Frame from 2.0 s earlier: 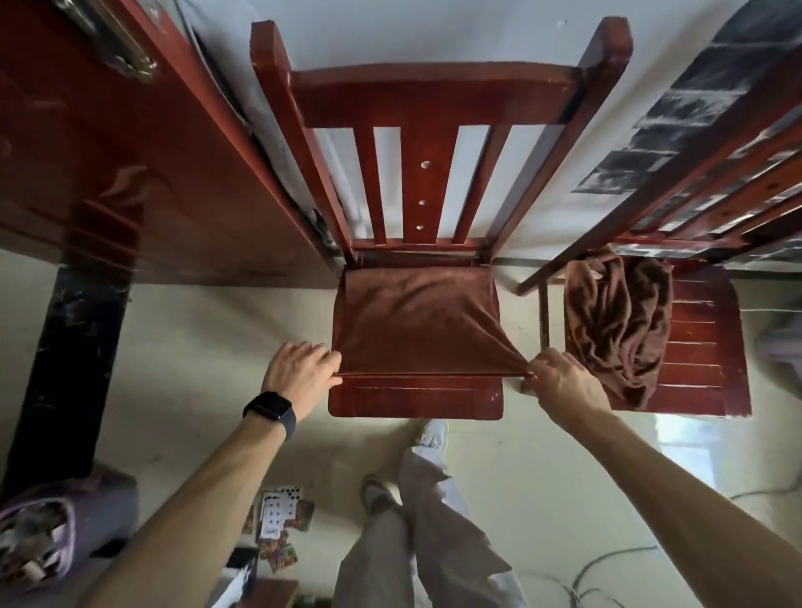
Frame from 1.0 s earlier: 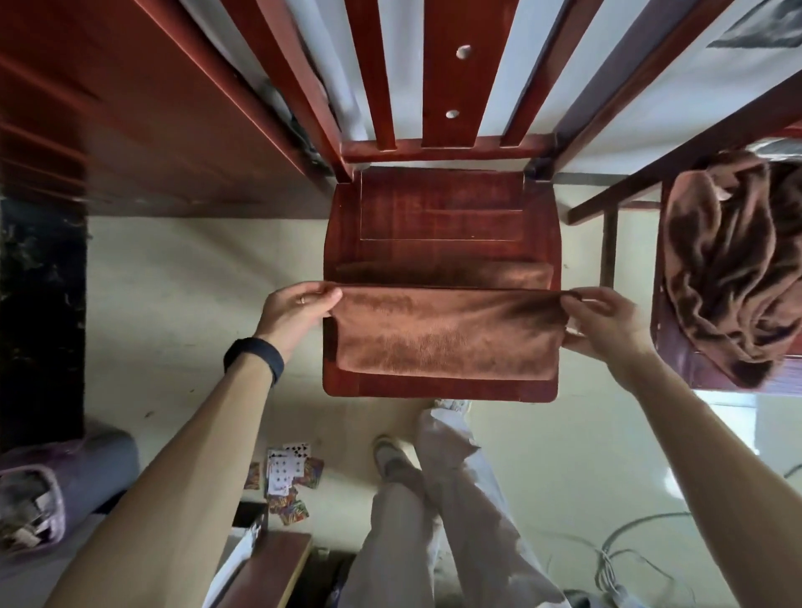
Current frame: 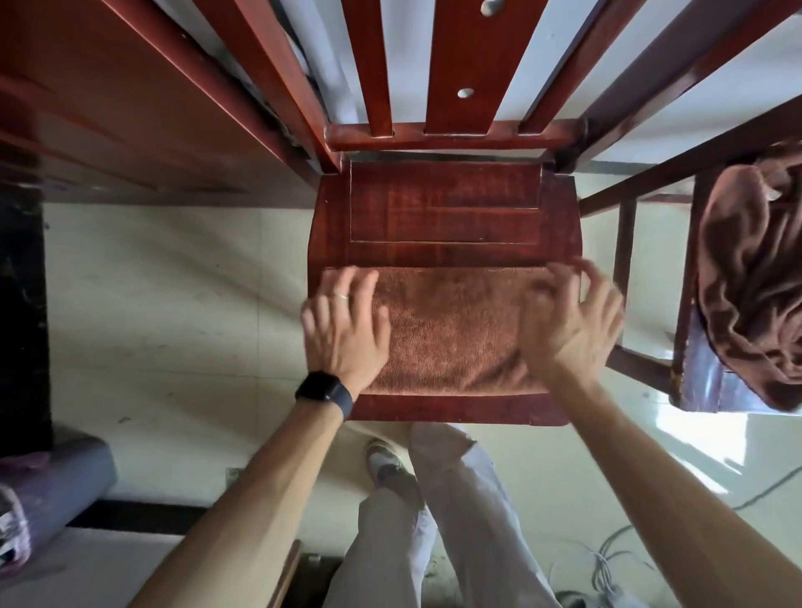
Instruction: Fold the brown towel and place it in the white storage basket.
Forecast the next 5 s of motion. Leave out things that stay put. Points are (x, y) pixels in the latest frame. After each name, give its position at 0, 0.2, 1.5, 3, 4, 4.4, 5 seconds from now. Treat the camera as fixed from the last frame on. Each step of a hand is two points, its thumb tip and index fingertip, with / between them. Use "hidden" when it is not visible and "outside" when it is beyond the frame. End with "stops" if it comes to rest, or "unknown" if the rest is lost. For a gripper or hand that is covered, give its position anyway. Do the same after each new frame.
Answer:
brown towel: (446, 330) (443, 331) (463, 302) (470, 347) (471, 324) (471, 321) (460, 320)
left hand: (379, 310)/(365, 276) (400, 334)/(380, 287) (412, 411)/(395, 412) (413, 322)/(407, 323) (432, 293)/(416, 263) (452, 325)/(451, 278) (450, 328)/(431, 275)
right hand: (536, 297)/(554, 270) (499, 313)/(517, 271) (509, 414)/(518, 408) (540, 349)/(537, 350) (538, 300)/(541, 305) (539, 294)/(542, 296) (485, 320)/(519, 281)

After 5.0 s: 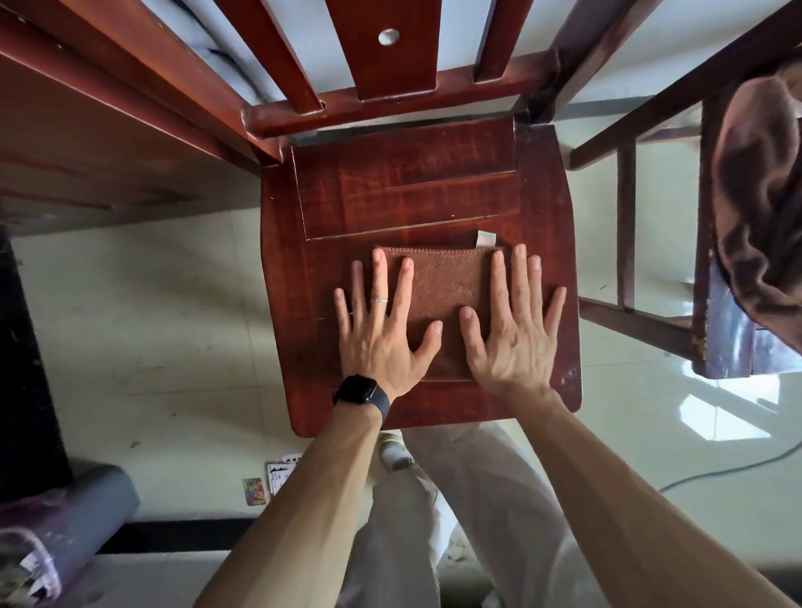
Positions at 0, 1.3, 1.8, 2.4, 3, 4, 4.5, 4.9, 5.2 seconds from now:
brown towel: (441, 312) (523, 336) hidden hidden hidden hidden hidden outside outside
left hand: (432, 322)/(401, 265) (412, 314)/(431, 278) unknown
right hand: (469, 309)/(502, 258) (630, 348)/(624, 302) unknown

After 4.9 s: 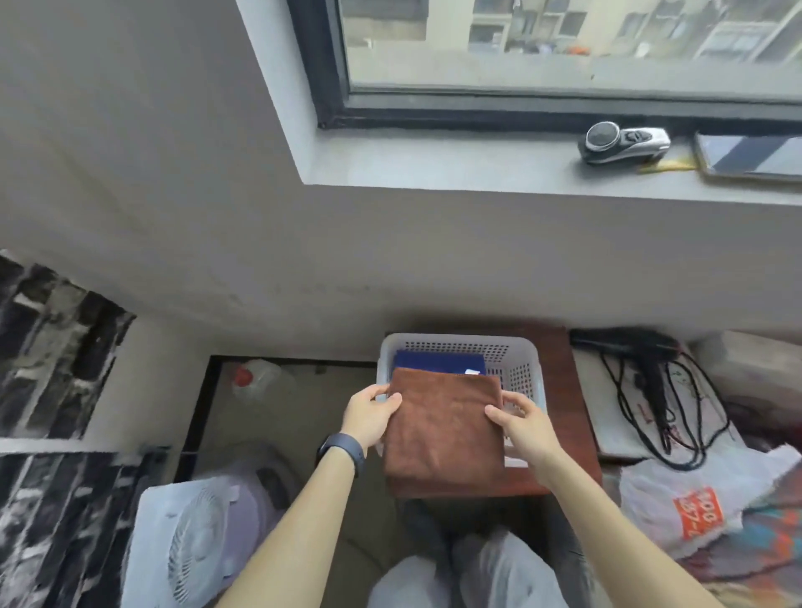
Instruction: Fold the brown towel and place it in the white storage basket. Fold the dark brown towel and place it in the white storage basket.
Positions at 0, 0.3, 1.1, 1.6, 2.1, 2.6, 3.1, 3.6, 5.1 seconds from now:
brown towel: (444, 430) (447, 396) (436, 395) (436, 395) (436, 395) hidden hidden hidden hidden
left hand: (403, 395)/(395, 394) (406, 365)/(400, 359) (426, 410)/(413, 361) (428, 410)/(417, 362) (410, 421)/(399, 391) outside unknown
right hand: (486, 406)/(489, 396) (484, 374)/(488, 366) (448, 402)/(455, 370) (446, 397)/(454, 366) (463, 410)/(442, 392) outside unknown

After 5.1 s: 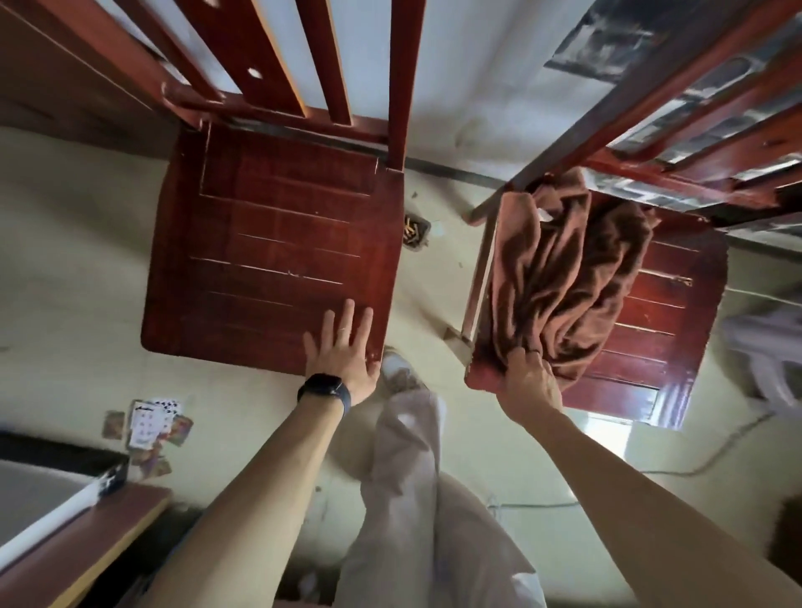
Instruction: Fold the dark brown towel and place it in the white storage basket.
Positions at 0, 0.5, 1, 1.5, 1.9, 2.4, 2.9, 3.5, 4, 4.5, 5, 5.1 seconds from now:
dark brown towel: (566, 278) (717, 403) hidden hidden hidden hidden hidden hidden hidden hidden hidden hidden
left hand: (376, 358)/(366, 308) (475, 405)/(458, 351) unknown
right hand: (511, 378)/(515, 367) outside unknown

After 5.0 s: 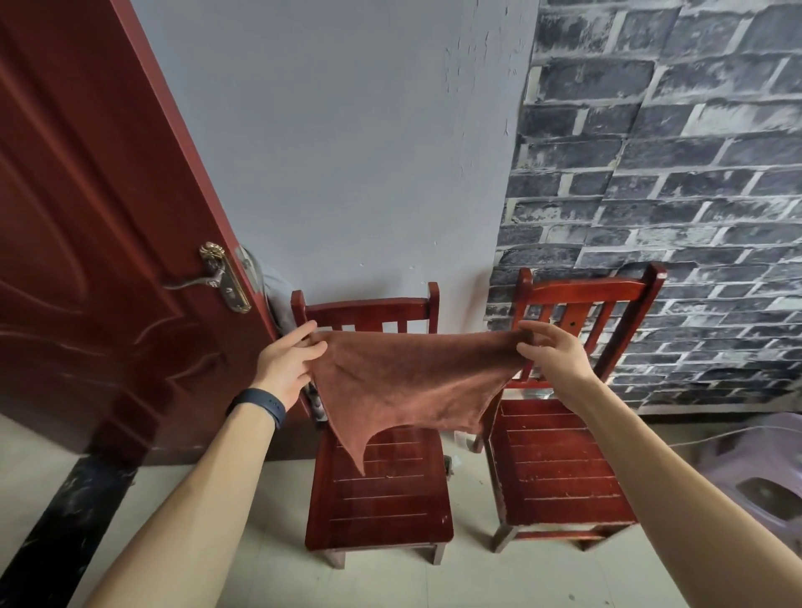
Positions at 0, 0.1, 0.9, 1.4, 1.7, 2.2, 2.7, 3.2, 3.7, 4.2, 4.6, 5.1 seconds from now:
dark brown towel: (411, 380) (405, 379) (356, 437) (364, 529) (368, 479) (375, 463) (380, 471) (377, 465) (378, 474) (373, 467) (355, 456) (361, 459)
left hand: (328, 350)/(319, 325) (318, 349)/(313, 323) (262, 438)/(267, 428) (276, 506)/(274, 501) (304, 451)/(302, 450) (327, 427)/(322, 417) (327, 526)/(315, 527) (327, 513)/(319, 518) (321, 541)/(319, 544) (310, 527)/(305, 519) (297, 458)/(296, 449) (278, 442)/(266, 448)
right hand: (521, 350)/(519, 328) (517, 341)/(512, 315) (464, 412)/(455, 396) (466, 500)/(456, 494) (441, 440)/(436, 439) (427, 424)/(431, 414) (438, 527)/(445, 529) (439, 517)/(445, 518) (431, 549)/(432, 545) (441, 521)/(443, 517) (434, 450)/(433, 435) (472, 459)/(454, 438)

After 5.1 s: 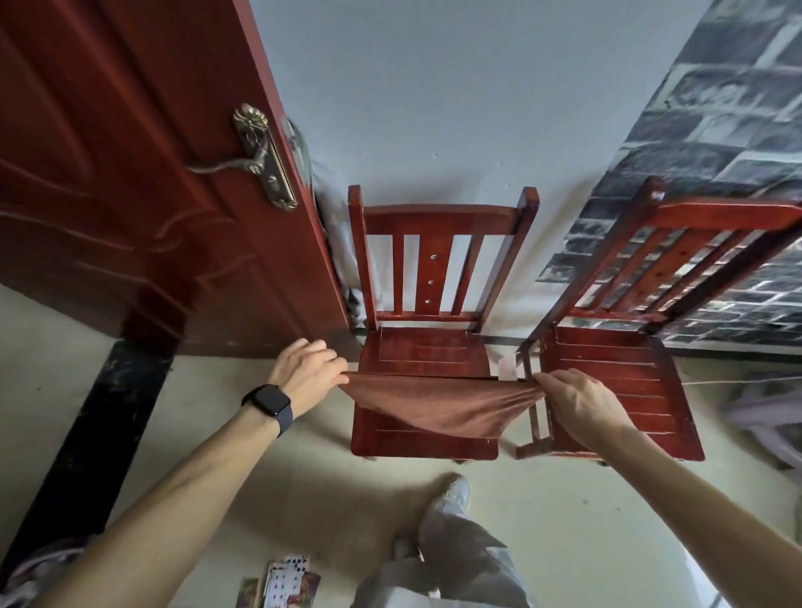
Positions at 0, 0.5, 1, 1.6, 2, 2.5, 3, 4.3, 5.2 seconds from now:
dark brown towel: (441, 401) (432, 341) (426, 379) (426, 412) (426, 415) (425, 412) (425, 416) (432, 395) (435, 389)
left hand: (344, 374)/(329, 378) (355, 310)/(351, 308) (341, 444)/(346, 433) (368, 399)/(366, 399) (369, 385)/(365, 390) (368, 380)/(363, 382) (401, 418)/(395, 392) (410, 453)/(406, 455) (411, 366)/(404, 383)
right hand: (567, 410)/(546, 385) (523, 326)/(524, 322) (516, 420)/(515, 419) (492, 407)/(492, 406) (482, 386)/(483, 388) (481, 384)/(486, 386) (451, 414)/(460, 394) (468, 453)/(471, 456) (465, 371)/(466, 376)

